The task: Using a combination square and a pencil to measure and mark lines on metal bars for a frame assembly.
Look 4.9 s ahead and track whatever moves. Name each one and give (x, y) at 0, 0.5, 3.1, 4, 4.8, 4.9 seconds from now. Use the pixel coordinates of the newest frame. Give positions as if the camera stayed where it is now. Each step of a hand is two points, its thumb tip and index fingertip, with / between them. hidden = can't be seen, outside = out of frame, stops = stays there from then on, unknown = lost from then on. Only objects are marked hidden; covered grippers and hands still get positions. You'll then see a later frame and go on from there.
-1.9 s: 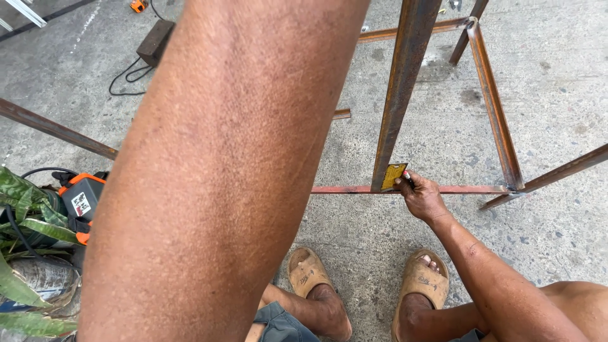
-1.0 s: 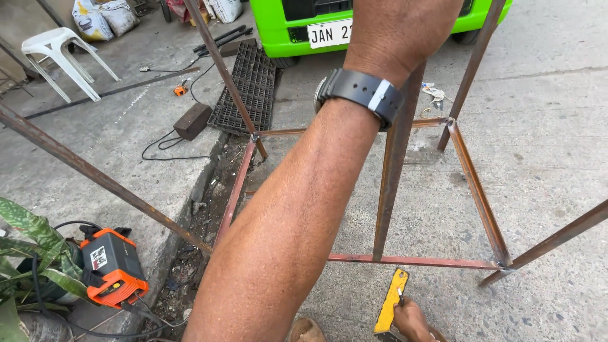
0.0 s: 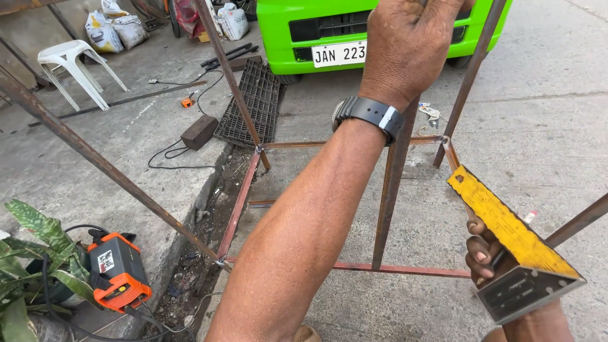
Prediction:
yellow try square: (518, 242) (453, 280) (498, 267) (476, 20) (457, 19) (456, 20)
black pencil with red eraser: (500, 256) hidden hidden (537, 69) (522, 40) (520, 39)
left hand: outside/(471, 7) outside/(464, 5) outside/(456, 7) outside outside/(434, 7) outside/(434, 4)
right hand: (520, 238)/(476, 219) (471, 262)/(433, 266) (575, 279)/(593, 283) (502, 44)/(489, 36) (487, 8)/(479, 33) (484, 9)/(477, 23)

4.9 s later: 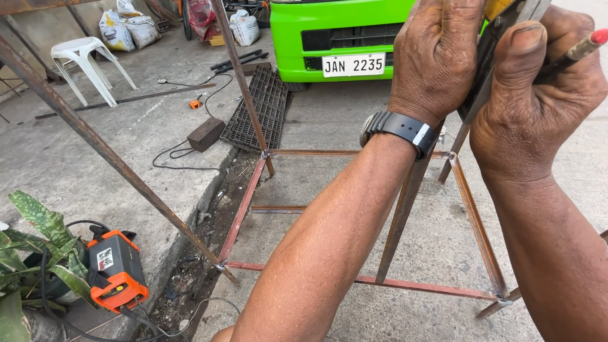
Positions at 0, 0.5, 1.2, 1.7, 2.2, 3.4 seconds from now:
long rusty angle iron bar: (416, 176) (415, 176) (417, 174) (419, 175) (430, 161) (436, 159)
yellow try square: (496, 38) (490, 44) (489, 64) (490, 70) (485, 67) (481, 56)
black pencil with red eraser: (564, 61) (560, 45) (565, 44) (567, 46) (523, 119) (510, 118)
left hand: outside/(467, 21) outside/(472, 5) (507, 10)/(479, 8) (525, 11)/(486, 0) (527, 1)/outside outside
right hand: (531, 29)/(516, 42) (539, 6)/(524, 57) (552, 1)/(523, 61) (562, 3)/(528, 56) (502, 84)/(497, 53) (479, 94)/(480, 59)

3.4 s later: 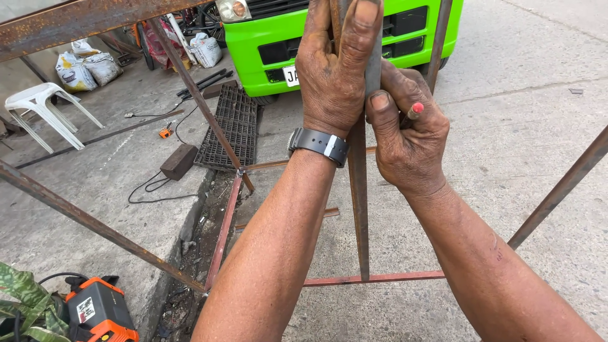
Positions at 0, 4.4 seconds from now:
long rusty angle iron bar: (357, 161) (347, 173)
yellow try square: (373, 62) (382, 84)
left hand: (367, 10)/outside (394, 19)/(372, 0)

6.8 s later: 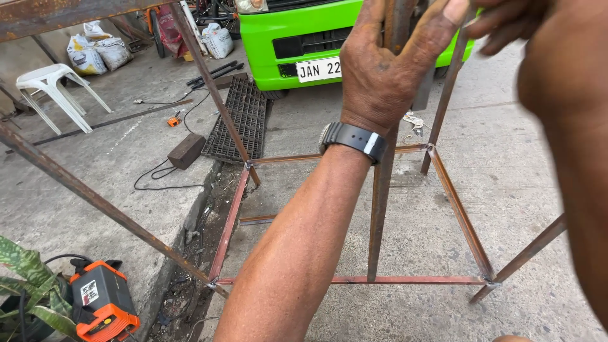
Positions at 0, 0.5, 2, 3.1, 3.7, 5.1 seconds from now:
long rusty angle iron bar: (382, 171) (387, 164) (393, 155) outside outside outside
yellow try square: (425, 85) (425, 68) (439, 309) outside outside outside
black pencil with red eraser: hidden (493, 53) outside outside outside outside
left hand: (454, 13)/(427, 2) (440, 9)/(414, 11) (418, 169)/(407, 158) outside outside outside
right hand: outside (422, 81)/(455, 26) (444, 330)/(451, 312) outside outside outside

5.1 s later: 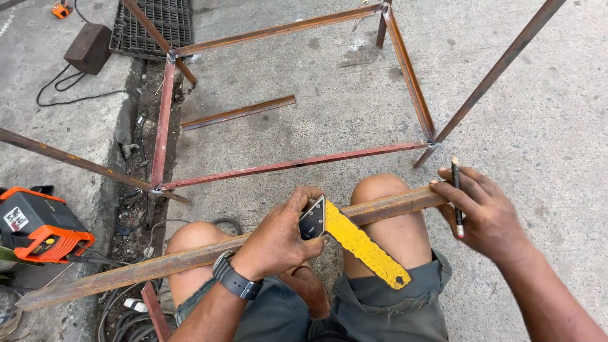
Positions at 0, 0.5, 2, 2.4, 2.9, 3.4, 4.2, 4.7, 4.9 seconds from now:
long rusty angle iron bar: (233, 247) (234, 246) (249, 242) (251, 241) stops
yellow try square: (351, 236) (372, 226) (403, 234) (404, 232) (403, 230) (404, 229) stops
black pencil with red eraser: (457, 197) (454, 191) (457, 194) (456, 194) (456, 192) (457, 192) (485, 184) (454, 208) (449, 207)
left hand: (326, 243)/(325, 196) (345, 215)/(350, 163) (380, 222)/(398, 191) (378, 217)/(399, 190) (377, 217)/(395, 189) (378, 215)/(397, 188) (378, 212)/(397, 187) (382, 213)/(398, 187) (383, 213)/(399, 186)
right hand: (444, 202)/(442, 182) (438, 200)/(425, 180) (441, 206)/(428, 184) (439, 205)/(427, 184) (438, 204)/(427, 183) (438, 203)/(427, 182) (455, 205)/(443, 172) (422, 205)/(417, 195) (422, 202)/(420, 195)

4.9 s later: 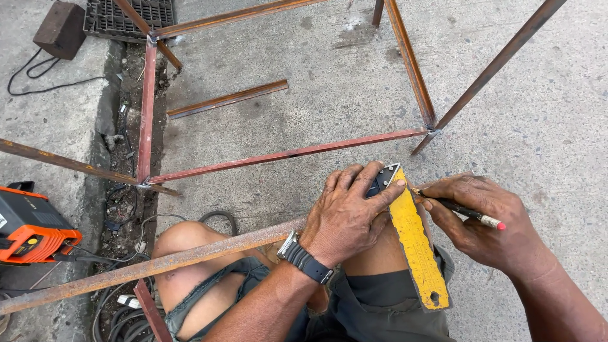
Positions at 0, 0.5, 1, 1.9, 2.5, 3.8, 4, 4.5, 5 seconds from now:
long rusty angle iron bar: (242, 241) (240, 241) (239, 242) (247, 242) (238, 247) outside outside outside outside
yellow try square: (410, 228) (410, 226) (410, 226) (408, 220) (426, 204) (356, 186) (357, 181) (372, 181) (371, 180)
black pencil with red eraser: (458, 208) (460, 227) (458, 211) (439, 255) (458, 242) (379, 210) (379, 207) (391, 203) (390, 204)
left hand: (385, 212)/(402, 184) (385, 210)/(403, 184) (385, 212)/(403, 184) (385, 214)/(404, 186) (329, 240)/(319, 199) outside outside outside outside
right hand: (428, 203)/(426, 195) (427, 219)/(429, 218) (432, 206)/(425, 193) (409, 263)/(414, 230) (423, 245)/(439, 217) (351, 214)/(367, 191) (349, 211)/(365, 190) (361, 201)/(381, 184) (361, 201)/(382, 183)

